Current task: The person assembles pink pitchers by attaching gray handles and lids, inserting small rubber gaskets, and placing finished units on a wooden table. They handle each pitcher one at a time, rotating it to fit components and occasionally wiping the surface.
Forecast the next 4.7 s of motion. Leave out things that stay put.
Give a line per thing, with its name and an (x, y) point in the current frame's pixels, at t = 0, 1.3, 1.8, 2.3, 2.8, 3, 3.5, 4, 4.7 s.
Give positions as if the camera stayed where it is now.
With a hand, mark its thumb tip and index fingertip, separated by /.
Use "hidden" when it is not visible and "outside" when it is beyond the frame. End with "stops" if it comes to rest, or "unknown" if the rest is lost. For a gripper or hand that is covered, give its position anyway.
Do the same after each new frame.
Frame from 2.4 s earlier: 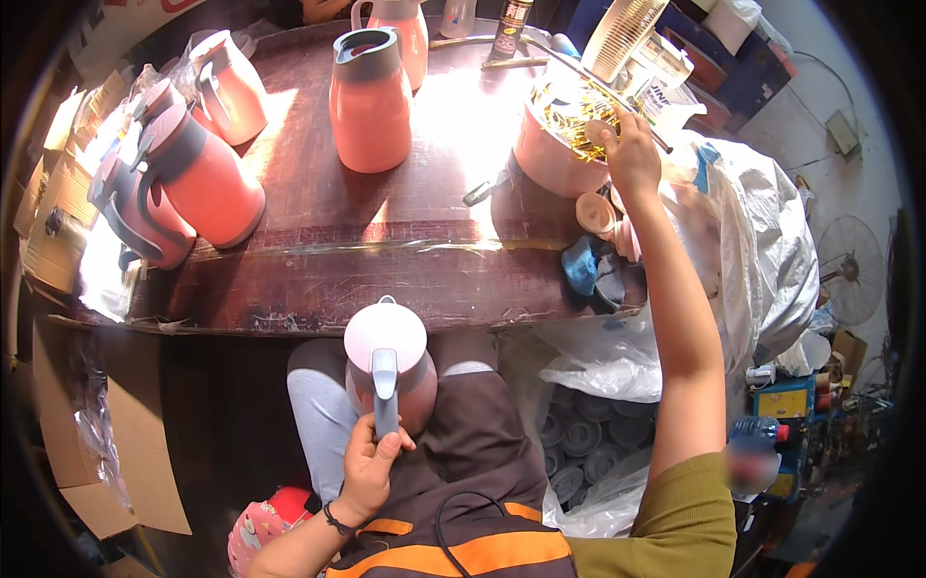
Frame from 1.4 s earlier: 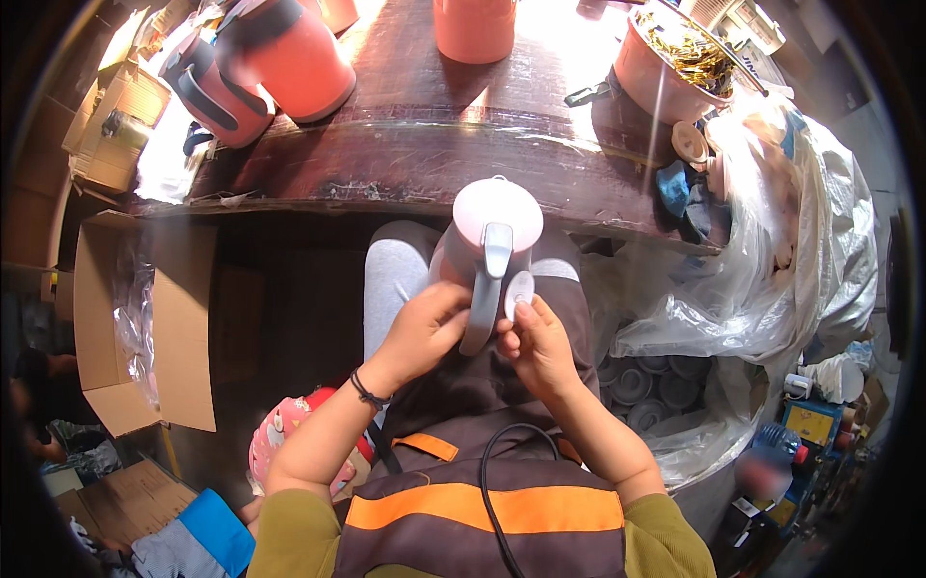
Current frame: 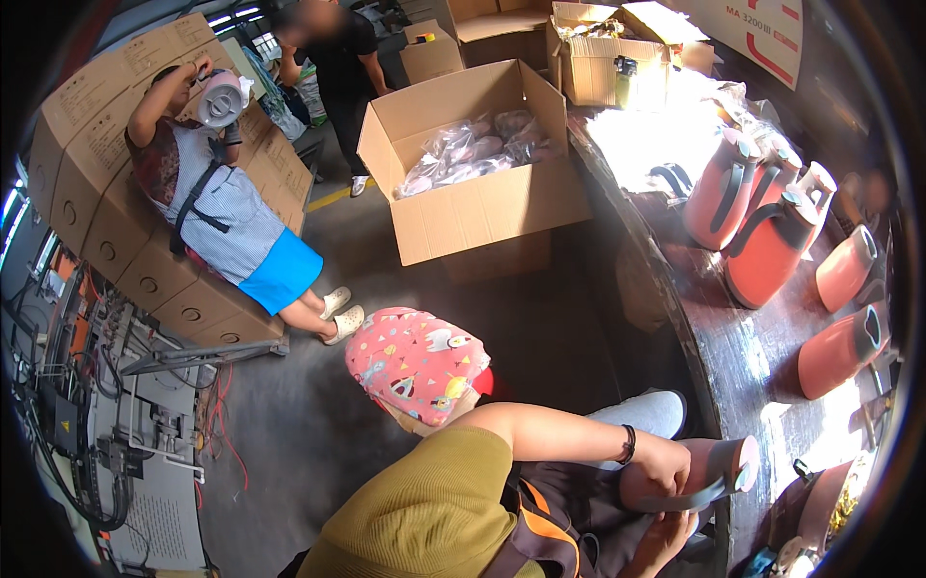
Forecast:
pink pitcher with gray handle: (692, 471) (708, 466) (706, 466) (682, 465) (628, 495) (625, 492) (736, 321) (752, 245) (752, 245)
pink pitcher with gray handle: (839, 353) (839, 353) (839, 353) (839, 353) (839, 353) (839, 353) (839, 353) (839, 350) (612, 497)
round tag with gold string: hidden hidden hidden (704, 397) (687, 465) (688, 406) (750, 292) hidden hidden
left hand: (666, 498)/(669, 497) (691, 502)/(689, 498) (697, 506)/(697, 502) (703, 391)/(708, 383) (690, 446)/(699, 442) (689, 394)/(692, 394) (700, 421)/(718, 408) (697, 307)/(706, 290) (685, 479)/(685, 454)
right hand: (686, 513)/(691, 495) (689, 522)/(695, 511) (704, 525)/(697, 524) (684, 496)/(688, 484) (672, 532)/(687, 517) (662, 515)/(678, 505) (776, 343)/(790, 333) (854, 347)/(865, 335) outside

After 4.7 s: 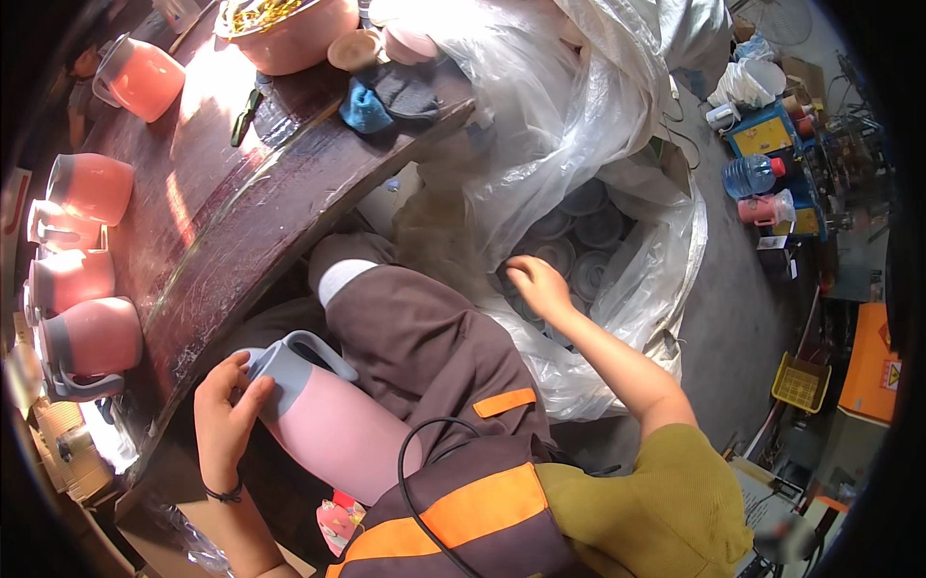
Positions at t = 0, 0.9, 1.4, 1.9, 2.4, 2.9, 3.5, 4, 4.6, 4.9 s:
pink pitcher with gray handle: (336, 425) (309, 369) (325, 360) (320, 369) (288, 363) (266, 366) (263, 386) (249, 345) (297, 378) (299, 367)
round gray pitcher base: hidden (538, 266) (361, 306) (353, 340) (363, 290) (314, 284) (255, 347) (307, 266) hidden hidden
left hand: (265, 383)/(246, 394) (194, 371)/(223, 366) (256, 401)/(276, 379) (242, 379)/(263, 363) (205, 438)/(204, 399) (216, 469)/(209, 422) (219, 416)/(231, 388) (178, 443)/(205, 398) (230, 426)/(220, 417) (250, 406)/(240, 399)
right hand: (514, 270)/(512, 263) (555, 243)/(554, 250) (388, 356)/(389, 302) (398, 414)/(375, 369) (350, 273)/(331, 277) (308, 254)/(286, 264) (323, 449)/(289, 397) (334, 276)/(313, 266) (538, 48)/(537, 44) (591, 64)/(598, 53)

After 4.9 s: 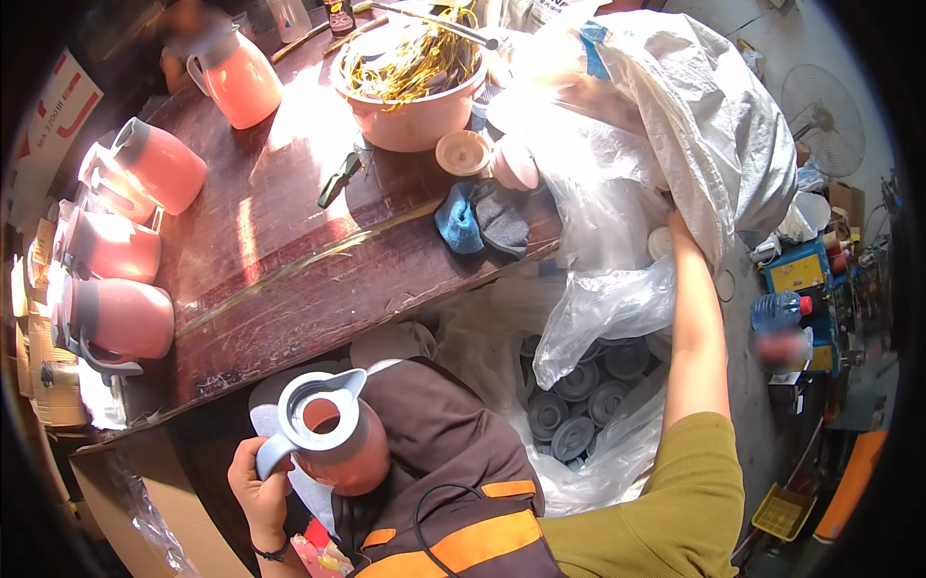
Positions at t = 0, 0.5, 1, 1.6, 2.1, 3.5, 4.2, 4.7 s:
pink pitcher with gray handle: (337, 435) (351, 435) (350, 447) (335, 453) (345, 462) (329, 497) (330, 467) (340, 473)
pink lid with gray lever: hidden hidden hidden hidden (465, 387) (378, 496) (377, 417) (359, 406)
left hand: (283, 457)/(275, 448) (304, 448)/(296, 435) (298, 467)/(299, 445) (321, 465)/(315, 438) (352, 475)/(343, 455) (340, 445)/(327, 424) (343, 450)/(330, 427) (361, 478)/(344, 456)
right hand: (665, 203)/(674, 192) (660, 222)/(664, 214) (607, 323)/(622, 285) (575, 306)/(587, 298) (467, 376)/(458, 345) (393, 507)/(360, 491) (380, 453)/(358, 389) (363, 427)/(344, 400)

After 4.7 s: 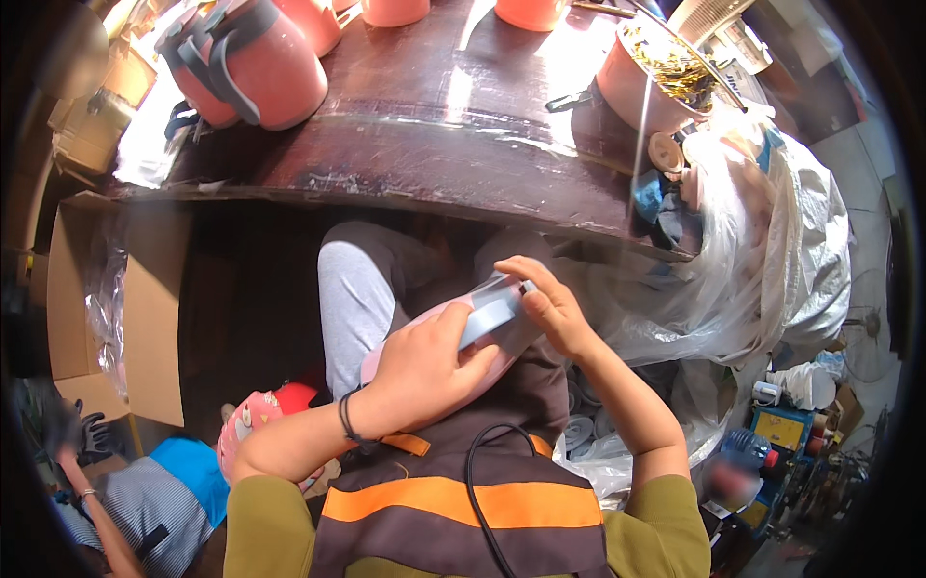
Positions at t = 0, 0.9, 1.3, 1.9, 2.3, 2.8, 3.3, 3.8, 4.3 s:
pink pitcher with gray handle: (463, 335) (444, 248) (444, 250) (447, 260) (433, 255) (433, 255) (433, 255) (433, 255) (434, 279)
pink lid with gray lever: (515, 280) (413, 196) (432, 193) (453, 192) (451, 190) (451, 190) (451, 190) (451, 190) (440, 200)
round tag with gold string: hidden hidden (603, 157) (483, 280) (474, 289) (469, 286) (462, 285) (414, 292) (375, 244)
left hand: (489, 350)/(472, 321) (435, 311)/(425, 299) (416, 266)/(446, 267) (435, 292)/(436, 288) (415, 323)/(432, 326) (446, 306)/(446, 268) (452, 304)/(449, 260) (405, 280)/(409, 260) (360, 231)/(360, 212)
right hand: (522, 299)/(500, 268) (695, 98)/(695, 94) (614, 169)/(614, 156) (490, 285)/(483, 275) (484, 299)/(476, 311) (478, 298)/(453, 313) (477, 290)/(443, 303) (518, 281)/(508, 287) (481, 283)/(495, 262)

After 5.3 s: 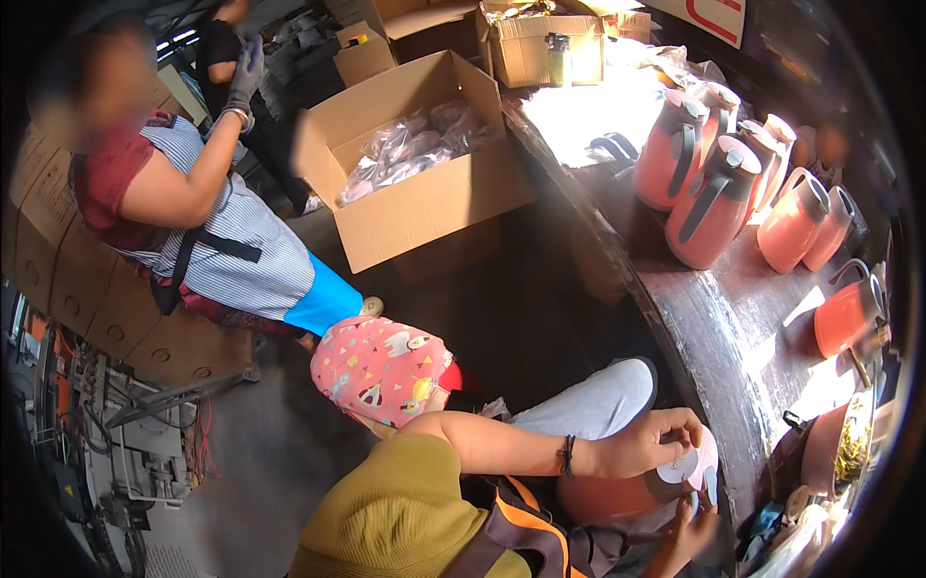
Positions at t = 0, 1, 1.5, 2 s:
pink pitcher with gray handle: (629, 488) (723, 415) (738, 287) (765, 244)
pink lid with gray lever: (700, 458) (770, 398) (771, 251) (792, 199)
left hand: (683, 453)/(693, 445) (700, 413)/(715, 398) (714, 375)/(731, 357) (711, 328)/(723, 304)
right hand: (688, 501)/(700, 492) (755, 453)/(778, 450) (734, 361)/(769, 340) (833, 323)/(850, 303)

